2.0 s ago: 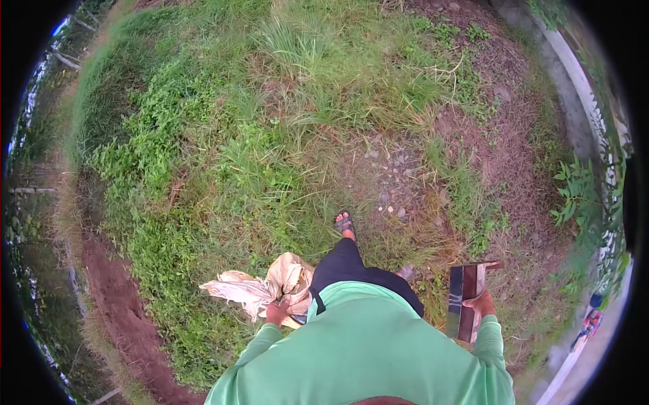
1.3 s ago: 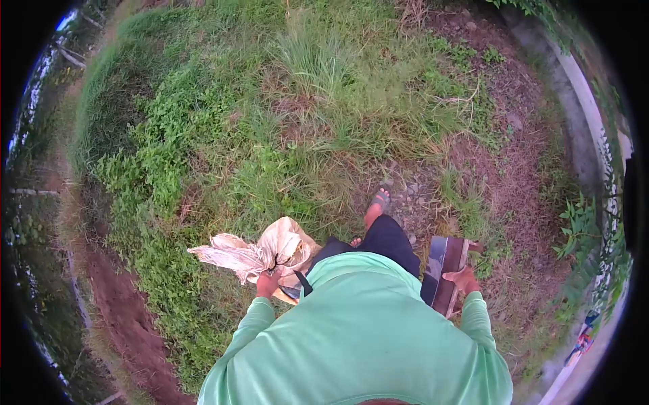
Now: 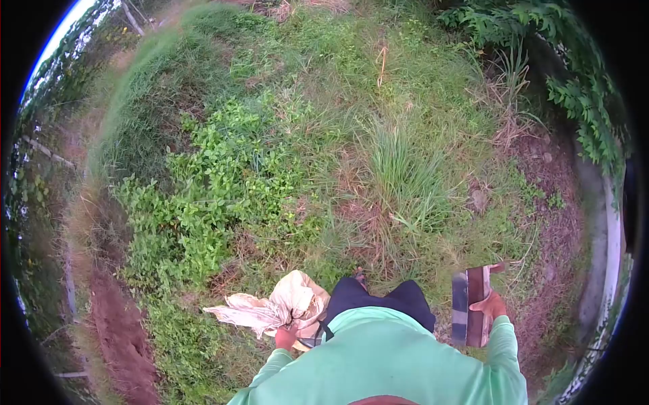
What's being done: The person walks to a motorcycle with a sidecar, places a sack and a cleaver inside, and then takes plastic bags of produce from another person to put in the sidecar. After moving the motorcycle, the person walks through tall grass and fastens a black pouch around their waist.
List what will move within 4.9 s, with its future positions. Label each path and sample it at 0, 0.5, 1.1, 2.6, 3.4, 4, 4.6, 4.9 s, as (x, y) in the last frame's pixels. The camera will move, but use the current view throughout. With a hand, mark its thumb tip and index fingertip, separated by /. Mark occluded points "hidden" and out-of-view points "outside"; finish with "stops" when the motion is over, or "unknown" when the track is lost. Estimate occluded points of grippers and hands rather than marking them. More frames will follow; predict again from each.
tan woven sack: (289, 308) (284, 281) (279, 255) (281, 130) (293, 125) (294, 114) (284, 107) (282, 102)
cleaver-like tool with wooden back: (472, 305) (443, 304) (443, 289) (404, 181) (404, 180) (405, 156) (400, 157) (411, 133)
left hand: (298, 326)/(287, 329) (287, 297)/(274, 299) (281, 276)/(267, 278) (276, 137)/(265, 141) (288, 126)/(275, 130) (289, 118)/(280, 121) (280, 112)/(272, 116) (279, 106)/(266, 109)
right hand: (474, 309)/(489, 292) (444, 302)/(459, 296) (445, 288)/(457, 285) (406, 176)/(417, 183) (403, 174)/(419, 184) (405, 153)/(416, 158) (401, 154)/(411, 161) (410, 128)/(424, 139)

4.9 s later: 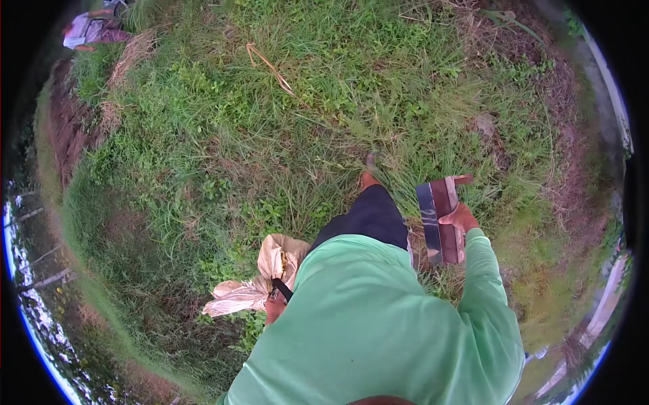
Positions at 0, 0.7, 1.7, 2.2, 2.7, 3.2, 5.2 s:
tan woven sack: (272, 275) (224, 210) (189, 187) (201, 195) (198, 184) (196, 177) (174, 124)
cleaver-like tool with wooden back: (441, 220) (405, 146) (325, 96) (317, 87) (317, 85) hidden (341, 128)
left hand: (282, 291)/(275, 300) (235, 221)/(232, 230) (197, 192)/(197, 204) (212, 199)/(212, 208) (210, 191)/(209, 201) (205, 185)/(205, 196) (175, 137)/(171, 143)
right hand: (440, 223)/(455, 208) (402, 147)/(426, 129) (321, 116)/(341, 111) (302, 106)/(322, 101) (288, 99)/(302, 94) (306, 95)/(318, 93) (350, 137)/(366, 138)

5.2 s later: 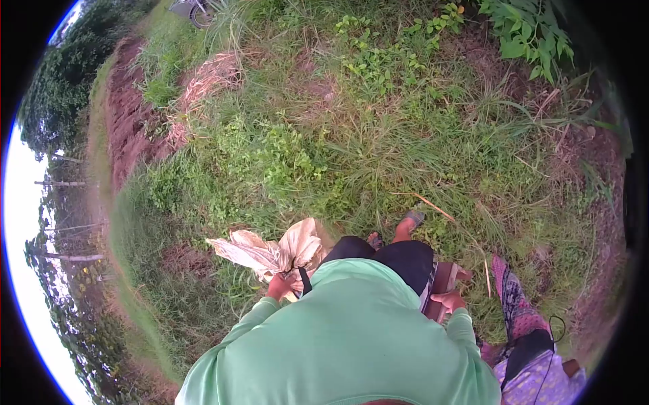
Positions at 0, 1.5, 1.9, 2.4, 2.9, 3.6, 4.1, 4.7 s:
tan woven sack: (292, 254) (259, 194) (252, 188) (250, 188) (236, 146) (217, 112) (213, 110) (208, 101)
cleaver-like tool with wooden back: (441, 290) (398, 192) (397, 170) (397, 118) (367, 62) (304, 45) (303, 57) (300, 27)
left hand: (297, 277)/(288, 273) (263, 207)/(258, 210) (258, 201)/(255, 204) (254, 204)/(249, 217) (240, 151)/(238, 163) (218, 116)/(216, 124) (215, 113)/(214, 123) (208, 103)/(206, 112)
right hand: (447, 306)/(456, 302) (389, 196)/(412, 192) (393, 174)/(416, 168) (393, 113)/(412, 107) (362, 60)/(381, 50) (301, 47)/(312, 42) (300, 55)/(316, 50) (294, 25)/(311, 20)

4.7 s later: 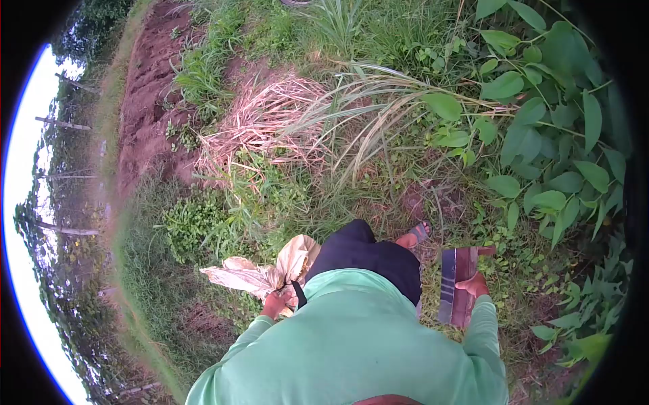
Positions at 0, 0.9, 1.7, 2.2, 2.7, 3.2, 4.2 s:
tan woven sack: (285, 270) (279, 171) (272, 154) (268, 131) (269, 93) (257, 72) (251, 67)
cleaver-like tool with wooden back: (458, 286) (441, 187) (425, 143) (431, 101) (406, 49) (374, 16) (356, 4)
left hand: (289, 293)/(282, 293) (282, 188)/(275, 195) (281, 162)/(273, 168) (278, 142)/(269, 155) (275, 96)/(269, 107) (259, 78)/(254, 87) (258, 64)/(251, 76)
right hand: (457, 286)/(475, 271) (440, 187)/(463, 171) (427, 146)/(446, 137) (429, 96)/(444, 94) (403, 45)/(415, 46) (372, 11)/(381, 17) (349, 0)/(363, 6)

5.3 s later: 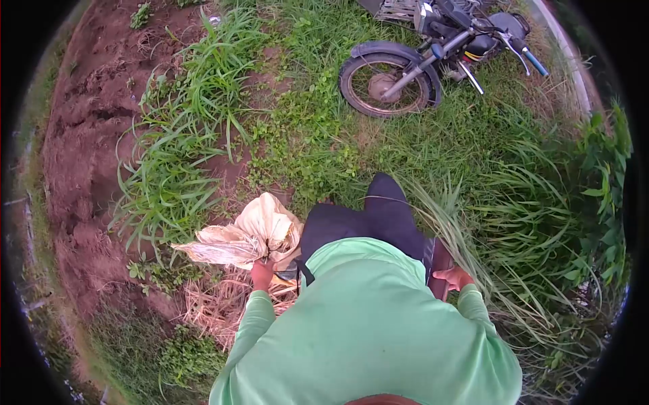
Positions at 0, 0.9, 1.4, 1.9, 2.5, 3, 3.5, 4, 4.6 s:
tan woven sack: (264, 235) (248, 228) (230, 182) (220, 106) (209, 54) (211, 54) (210, 29) (224, 4) outside
cleaver-like tool with wooden back: (438, 266) (408, 208) (410, 151) (394, 123) (347, 99) (330, 90) (333, 69) (317, 30) (295, 44)
left hand: (274, 259)/(262, 262) (264, 251)/(254, 255) (246, 215)/(236, 224) (227, 125)/(217, 135) (206, 71)/(195, 78) (203, 73)/(195, 77) (199, 48)/(190, 51) (220, 11)/(210, 16) outside
right hand: (435, 275)/(441, 271) (411, 208)/(415, 200) (410, 145)/(417, 145) (393, 118)/(405, 123) (338, 97)/(352, 109) (323, 84)/(339, 104) (324, 62)/(337, 83) (308, 24)/(324, 40) (279, 38)/(289, 52)

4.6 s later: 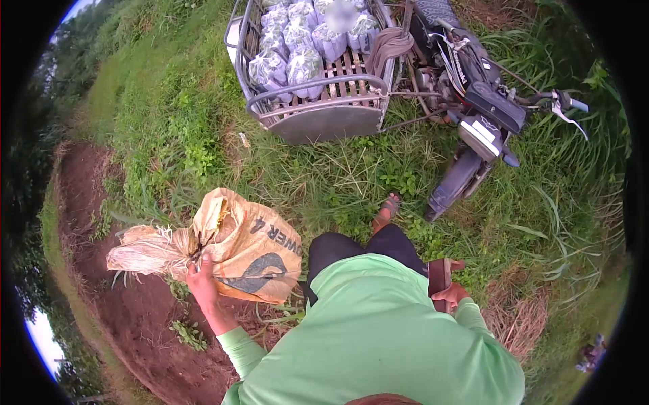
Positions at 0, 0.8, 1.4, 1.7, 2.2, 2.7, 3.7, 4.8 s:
tan woven sack: (238, 248) (275, 3) (334, 82) (330, 104) (312, 113) (315, 100) (308, 99) (308, 99)
cleaver-like tool with wooden back: (439, 282) (424, 280) (386, 270) (392, 249) (420, 237) (443, 150) (329, 34) (348, 60)
left hand: (206, 254)/(198, 258) outside (318, 71)/(316, 67) (307, 85)/(310, 83) (287, 100)/(291, 98) (304, 82)/(304, 77) (285, 64)/(280, 57) (284, 67)/(280, 59)
right hand: (434, 299)/(441, 290) (419, 292)/(430, 295) (368, 282)/(375, 292) (374, 261)/(382, 263) (411, 249)/(419, 249) (436, 155)/(471, 156) (332, 21)/(342, 25) (350, 48)/(354, 51)

